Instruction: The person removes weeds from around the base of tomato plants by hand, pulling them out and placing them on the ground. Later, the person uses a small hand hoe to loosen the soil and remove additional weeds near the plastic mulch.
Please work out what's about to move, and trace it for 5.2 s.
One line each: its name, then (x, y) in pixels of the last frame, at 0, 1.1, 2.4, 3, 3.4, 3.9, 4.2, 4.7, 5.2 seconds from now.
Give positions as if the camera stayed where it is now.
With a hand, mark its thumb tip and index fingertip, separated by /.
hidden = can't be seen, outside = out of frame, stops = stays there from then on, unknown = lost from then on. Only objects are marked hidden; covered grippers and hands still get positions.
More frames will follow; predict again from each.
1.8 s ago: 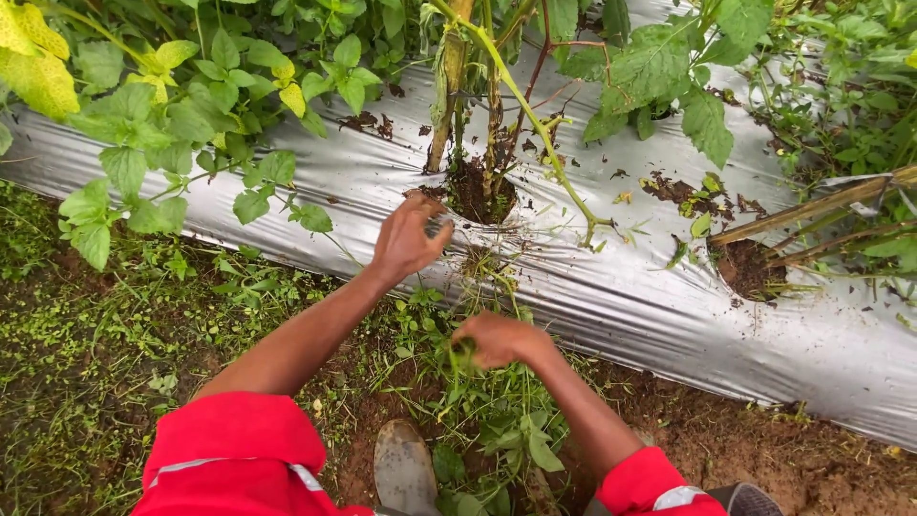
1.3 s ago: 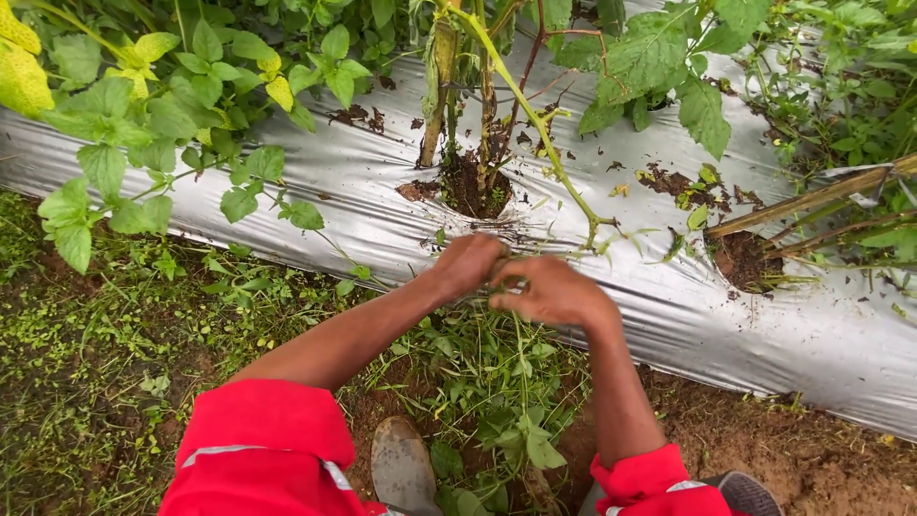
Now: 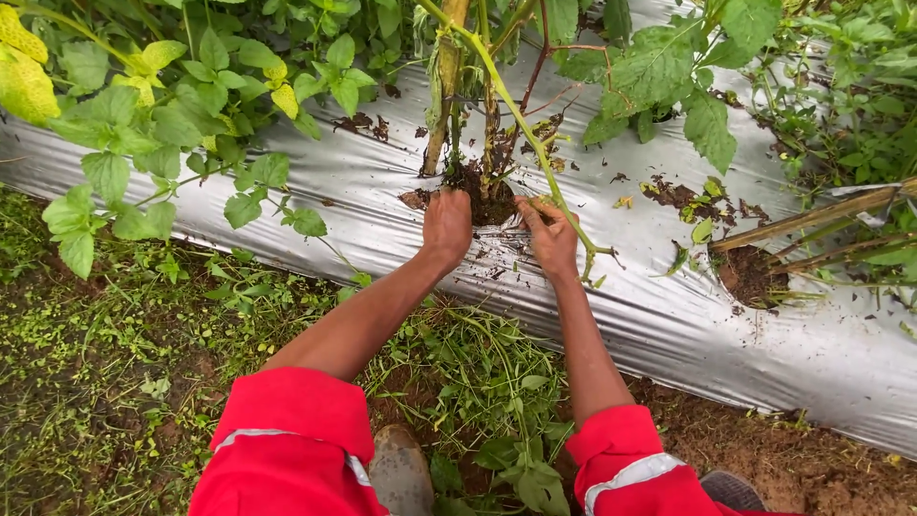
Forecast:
tall wilted weed stalk: (456, 118) (456, 118) (456, 118) (456, 118) (456, 118) (456, 118) (456, 118) (456, 118) (484, 105)
left hand: (455, 221)/(460, 216) (460, 237)/(469, 235) (502, 216)/(486, 213) (485, 224)/(489, 220) (488, 239)/(493, 235) (496, 319)/(492, 309) (493, 281)/(481, 277) (480, 184)/(464, 153) (471, 190)/(481, 142)
right hand: (523, 209)/(521, 207) (476, 216)/(464, 210) (526, 216)/(520, 226) (515, 208)/(516, 203) (506, 216)/(501, 211) (514, 271)/(502, 249) (500, 233)/(496, 224) (526, 209)/(520, 206) (538, 190)/(533, 185)

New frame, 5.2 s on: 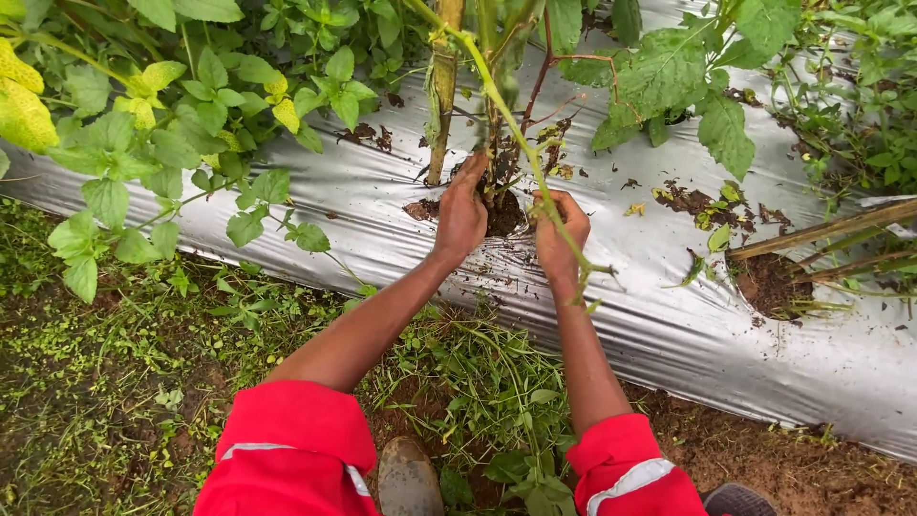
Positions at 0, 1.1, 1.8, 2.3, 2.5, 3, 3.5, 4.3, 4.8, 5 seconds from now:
tall wilted weed stalk: (483, 115) (470, 128) (453, 129) (462, 192) (468, 211) (458, 215) (487, 291) (469, 282) (477, 304) (490, 336)
left hand: (470, 202)/(479, 153) (468, 176)/(474, 183) (455, 186)/(460, 194) (457, 270)/(465, 282) (465, 302)/(462, 297) (479, 359)/(484, 369) (490, 403)/(483, 396) (537, 453)/(521, 476) (492, 460)/(494, 478) (514, 413)/(499, 441)
right hand: (540, 201)/(535, 196) (525, 227)/(518, 228) (527, 226)/(517, 230) (520, 225)/(517, 226) (518, 237)/(504, 226) (473, 261)/(465, 282) (499, 336)/(498, 325) (482, 317)/(478, 305) (515, 344)/(514, 331) (541, 376)/(540, 364)

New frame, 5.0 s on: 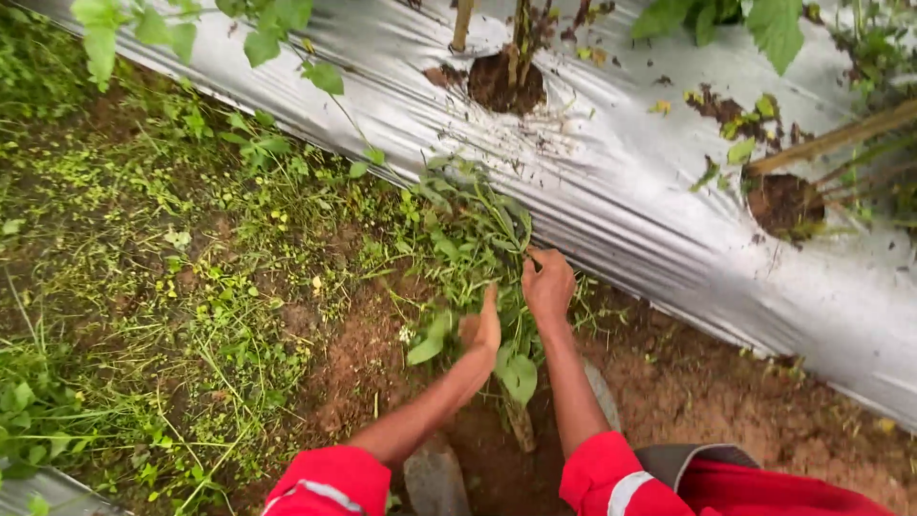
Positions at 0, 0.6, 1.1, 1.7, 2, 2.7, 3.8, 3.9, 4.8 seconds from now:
small hand hoe with wooden handle: (512, 404) (512, 404) (512, 404) (485, 376) (466, 326) (515, 301) (471, 278) (462, 282) (483, 299)
bunch of leafy green weeds: (473, 294) (474, 270) (474, 288) (422, 285) (374, 265) (433, 357) (435, 374) stops
tall wilted weed stalk: (487, 215) (491, 219) (479, 230) (375, 234) (311, 226) hidden hidden hidden hidden
left hand: (496, 282)/(478, 315) (518, 266)/(484, 284) (488, 280)/(454, 286) (419, 267)/(389, 288) (367, 259)/(341, 286) (438, 359)/(427, 352) (433, 257)/(424, 244) (430, 263)/(426, 256) (439, 246)/(434, 240)
right hand: (529, 259)/(531, 249) (494, 302)/(492, 289) (537, 310)/(537, 293) (455, 365)/(479, 303) (483, 349)/(508, 280) (508, 303)/(517, 268) (485, 299)/(495, 296) (480, 303)/(490, 297) (498, 315)/(511, 319)

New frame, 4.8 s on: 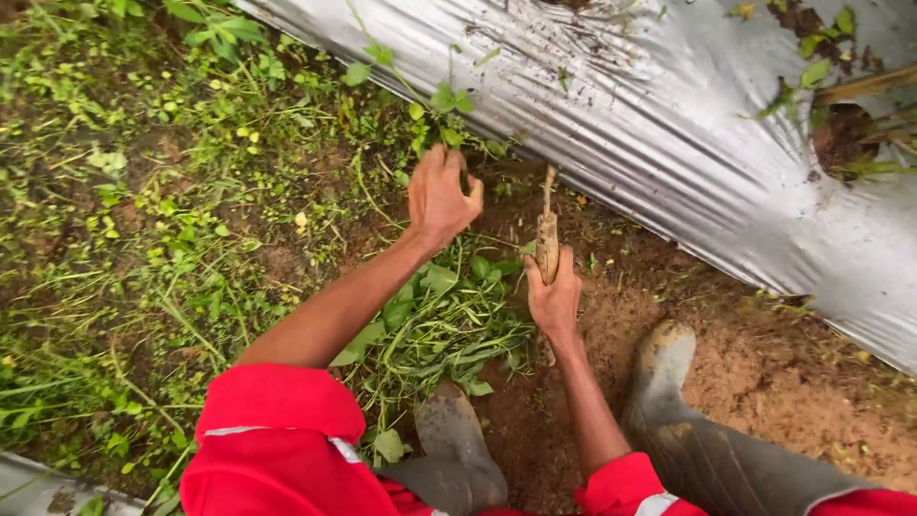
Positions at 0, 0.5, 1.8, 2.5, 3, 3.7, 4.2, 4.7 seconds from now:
small hand hoe with wooden handle: (547, 247) (588, 255) (573, 246) (568, 244) (566, 263) (527, 255) (523, 244) (549, 252)
left hand: (468, 181)/(461, 173) (491, 158)/(489, 147) (488, 183)/(483, 188) (471, 198)/(470, 212) (473, 224)/(465, 230) (472, 216)/(459, 209) (478, 191)/(461, 185) (485, 170)/(469, 186)
right hand: (530, 261)/(545, 266) (570, 267)/(577, 268) (550, 248)/(562, 243) (548, 261)/(559, 257) (547, 275)/(556, 271) (517, 272)/(525, 261) (516, 265)/(525, 252) (531, 266)/(541, 257)

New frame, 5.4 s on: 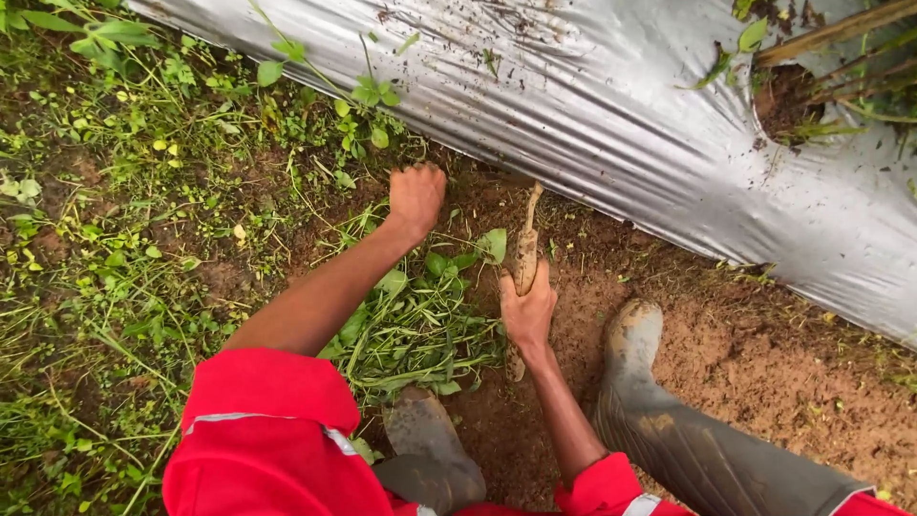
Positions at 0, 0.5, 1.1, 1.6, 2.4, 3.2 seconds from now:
small hand hoe with wooden handle: (526, 264) (512, 263) (450, 238) (420, 225) (395, 220) (432, 270)
left hand: (433, 194)/(423, 197) (408, 213)/(399, 215) (395, 228)/(378, 209) (353, 209)/(334, 194) (354, 269)/(361, 268) (331, 232)/(335, 209)
right hand: (504, 279)/(516, 279) (492, 273)/(506, 272) (433, 251)/(452, 238) (400, 226)/(409, 231) (377, 235)/(394, 237) (413, 267)/(423, 272)

